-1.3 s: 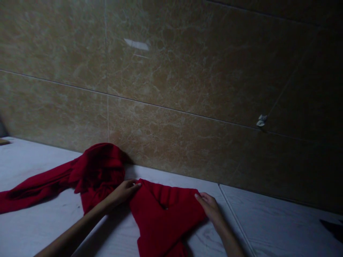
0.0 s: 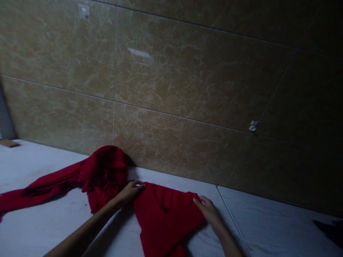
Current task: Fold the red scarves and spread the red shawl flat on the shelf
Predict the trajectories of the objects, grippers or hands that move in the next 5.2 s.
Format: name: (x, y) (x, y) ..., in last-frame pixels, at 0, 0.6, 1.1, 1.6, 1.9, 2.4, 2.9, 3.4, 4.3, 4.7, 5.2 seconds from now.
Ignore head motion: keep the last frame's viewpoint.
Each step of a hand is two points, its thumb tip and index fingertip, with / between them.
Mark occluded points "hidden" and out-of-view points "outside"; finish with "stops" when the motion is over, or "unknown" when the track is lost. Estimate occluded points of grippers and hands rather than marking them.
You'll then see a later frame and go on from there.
red scarf: (167, 221) (167, 219) (166, 217) (165, 219) (169, 219) (178, 221) stops
left hand: (149, 185)/(144, 187) (149, 181)/(146, 185) (148, 183)/(145, 187) (152, 186)/(142, 192) (152, 184)/(147, 190) (159, 187)/(161, 188) (160, 187)/(158, 187) (157, 185)/(151, 191) (155, 186)/(152, 190) (155, 187)/(152, 191) (158, 187)/(150, 197)

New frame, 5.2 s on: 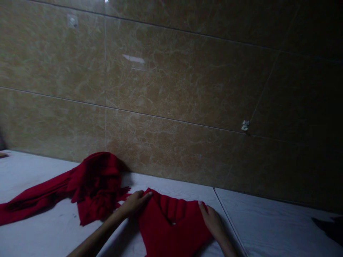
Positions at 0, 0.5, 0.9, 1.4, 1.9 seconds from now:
red scarf: (173, 228) (177, 229) (175, 230) (175, 228) (179, 227)
left hand: (152, 193)/(144, 203) (152, 194)/(152, 195) (163, 207)/(170, 200) (163, 209)/(170, 200) (160, 220)/(170, 208)
right hand: (198, 201)/(198, 213) (205, 203)/(205, 211) (191, 215)/(189, 204) (194, 214)/(192, 203) (205, 206)/(202, 214)

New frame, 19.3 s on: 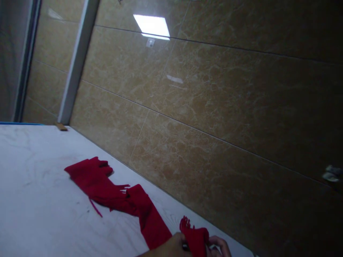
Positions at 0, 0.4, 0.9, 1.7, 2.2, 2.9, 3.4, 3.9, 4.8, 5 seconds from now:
left hand: outside (202, 244)/(203, 244) (203, 243)/(204, 246) (203, 254)/(204, 249) (202, 251)/(201, 250) (199, 252)/(202, 247) (199, 255)/(202, 246) unknown

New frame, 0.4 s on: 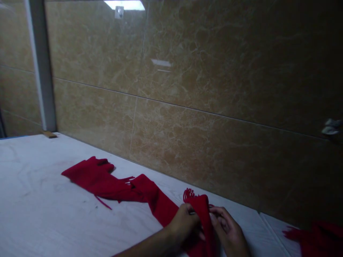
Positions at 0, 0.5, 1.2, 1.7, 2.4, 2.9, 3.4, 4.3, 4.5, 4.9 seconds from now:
left hand: (212, 215)/(213, 214) (213, 214)/(214, 216) (213, 223)/(214, 219) (213, 221)/(211, 221) (210, 222)/(212, 217) (211, 225)/(212, 217) unknown
right hand: (211, 212)/(208, 214) (209, 212)/(208, 212) (209, 219)/(207, 214) (213, 216)/(207, 215) (211, 218)/(207, 216) (211, 219)/(208, 219) (212, 222)/(209, 224) (207, 225)/(208, 225) stops

